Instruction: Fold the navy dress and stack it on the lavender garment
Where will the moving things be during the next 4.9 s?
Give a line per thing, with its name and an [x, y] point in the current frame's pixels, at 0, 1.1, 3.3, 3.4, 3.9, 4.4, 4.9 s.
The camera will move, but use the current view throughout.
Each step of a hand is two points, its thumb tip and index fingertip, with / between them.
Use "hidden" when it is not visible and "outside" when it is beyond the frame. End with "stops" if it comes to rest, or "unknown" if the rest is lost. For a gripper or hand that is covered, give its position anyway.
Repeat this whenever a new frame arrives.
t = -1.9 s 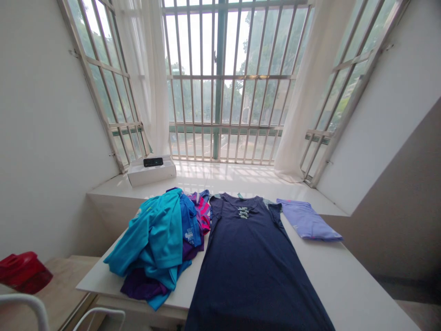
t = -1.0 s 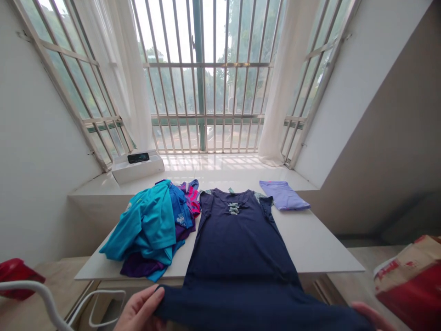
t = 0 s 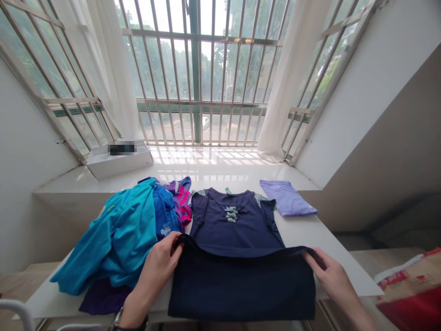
navy dress: [240, 257] [238, 258] [239, 257] [239, 260] [243, 281] [254, 274] [245, 250]
left hand: [180, 243]/[183, 240] [188, 234]/[185, 239] [178, 314]/[193, 298] [175, 315]/[191, 300] outside [178, 268]/[182, 260] [198, 212]/[200, 211]
right hand: [303, 255]/[302, 259] [284, 243]/[284, 247] unknown

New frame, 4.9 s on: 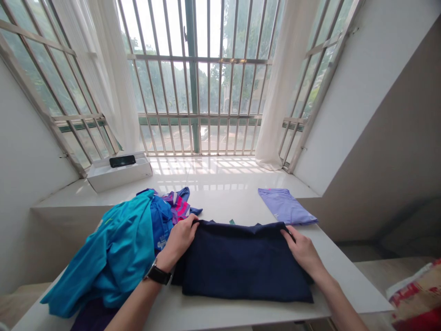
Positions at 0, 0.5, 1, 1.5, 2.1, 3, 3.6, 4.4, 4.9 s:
navy dress: [245, 261] [242, 253] [238, 251] [233, 269] [225, 226] [224, 217] stops
left hand: [197, 222]/[198, 221] [197, 217]/[194, 219] [208, 227]/[214, 221] [197, 302]/[201, 277] [219, 247]/[226, 234] [228, 249]/[229, 230] [218, 244]/[223, 237] [214, 228]/[222, 224] [217, 242]/[221, 241]
right hand: [282, 231]/[279, 233] [276, 226]/[278, 232] [278, 245]/[281, 240] [246, 254]/[247, 238] [227, 220]/[229, 207] [233, 218]/[230, 214] [232, 220]/[229, 223] [233, 229]/[231, 231] [233, 226]/[233, 232]

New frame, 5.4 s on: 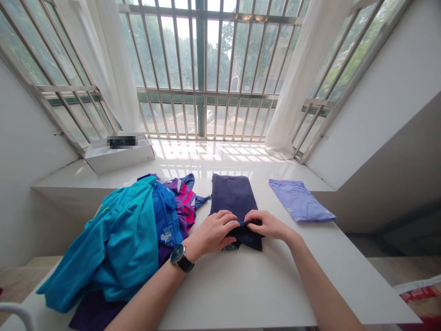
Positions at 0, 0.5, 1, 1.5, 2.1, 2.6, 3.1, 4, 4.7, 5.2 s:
left hand: [236, 239]/[240, 230] [239, 231]/[236, 234] [237, 228]/[236, 229] [233, 229]/[233, 229] [230, 227]/[236, 229] [234, 230]/[238, 227] [229, 233]/[233, 230] [228, 236]/[233, 231] [229, 226]/[230, 226] [234, 256]/[230, 243]
right hand: [249, 226]/[245, 226] [248, 223]/[244, 225] [247, 228]/[245, 225] [246, 228]/[244, 225] [245, 227]/[246, 227] [251, 231]/[247, 227] [260, 232]/[251, 231] [263, 238]/[260, 235] [236, 233]/[233, 228] [238, 216]/[238, 222]

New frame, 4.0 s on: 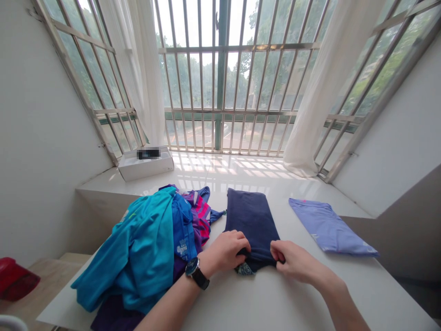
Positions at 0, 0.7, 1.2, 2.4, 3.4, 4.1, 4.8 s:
navy dress: [251, 228] [250, 226] [250, 225] [250, 225] [249, 220] stops
left hand: [244, 257]/[249, 253] [245, 246]/[246, 246] [250, 282]/[246, 266] [249, 257]/[248, 254] [232, 233]/[232, 230] [232, 248]/[233, 249] [237, 236]/[240, 239]
right hand: [284, 266]/[280, 262] [252, 256]/[249, 249] [255, 236]/[255, 243] [258, 228]/[267, 239] [250, 254]/[242, 241] [248, 257]/[243, 246] [247, 247]/[247, 245]

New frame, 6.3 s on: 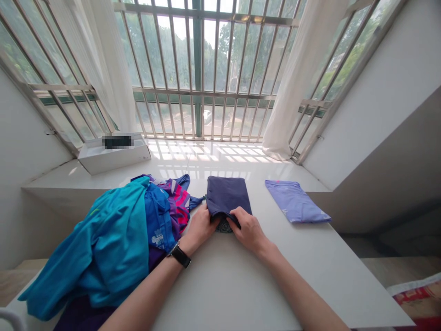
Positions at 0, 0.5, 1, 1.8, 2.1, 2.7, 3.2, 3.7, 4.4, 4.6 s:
navy dress: [228, 201] [225, 204] [225, 206] [237, 228] [238, 248] [244, 231] [254, 254] [256, 266] [231, 240] [230, 240]
left hand: [217, 217]/[219, 213] [199, 205]/[204, 203] [219, 225]/[221, 211] [213, 255]/[222, 242] [214, 270]/[215, 249] [214, 262]/[216, 226] [220, 243]/[213, 227] [253, 232]/[241, 208] [235, 210]/[233, 192] [235, 209]/[232, 191]
right hand: [230, 219]/[229, 219] [225, 235]/[218, 228] [231, 222]/[227, 215] [219, 269]/[224, 247] [216, 312]/[210, 291] [281, 258]/[283, 246] [275, 298]/[279, 297] outside [282, 210]/[291, 203] [280, 209]/[293, 203]

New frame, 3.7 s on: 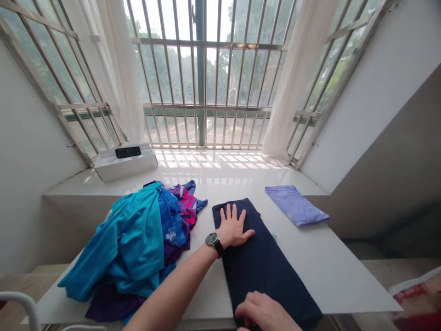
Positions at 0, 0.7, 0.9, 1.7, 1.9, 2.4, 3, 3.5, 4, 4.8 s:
navy dress: [258, 259] [235, 239] [235, 239] [233, 231] stops
left hand: [255, 230]/[244, 209] [239, 211]/[236, 195] [238, 210]/[235, 194] [241, 277]/[239, 265] [237, 259]/[237, 258] [232, 273]/[237, 262] [229, 260]/[237, 265] [241, 277]/[236, 265] [232, 260]/[231, 263] [232, 263]/[245, 260]
right hand: [239, 320]/[241, 314] [282, 211]/[290, 204] [280, 210]/[291, 205] [259, 254]/[256, 247] [252, 265]/[252, 249] [256, 259]/[251, 255] [252, 285]/[235, 269] [244, 265]/[236, 265] [244, 266]/[241, 262] [254, 261]/[249, 250]

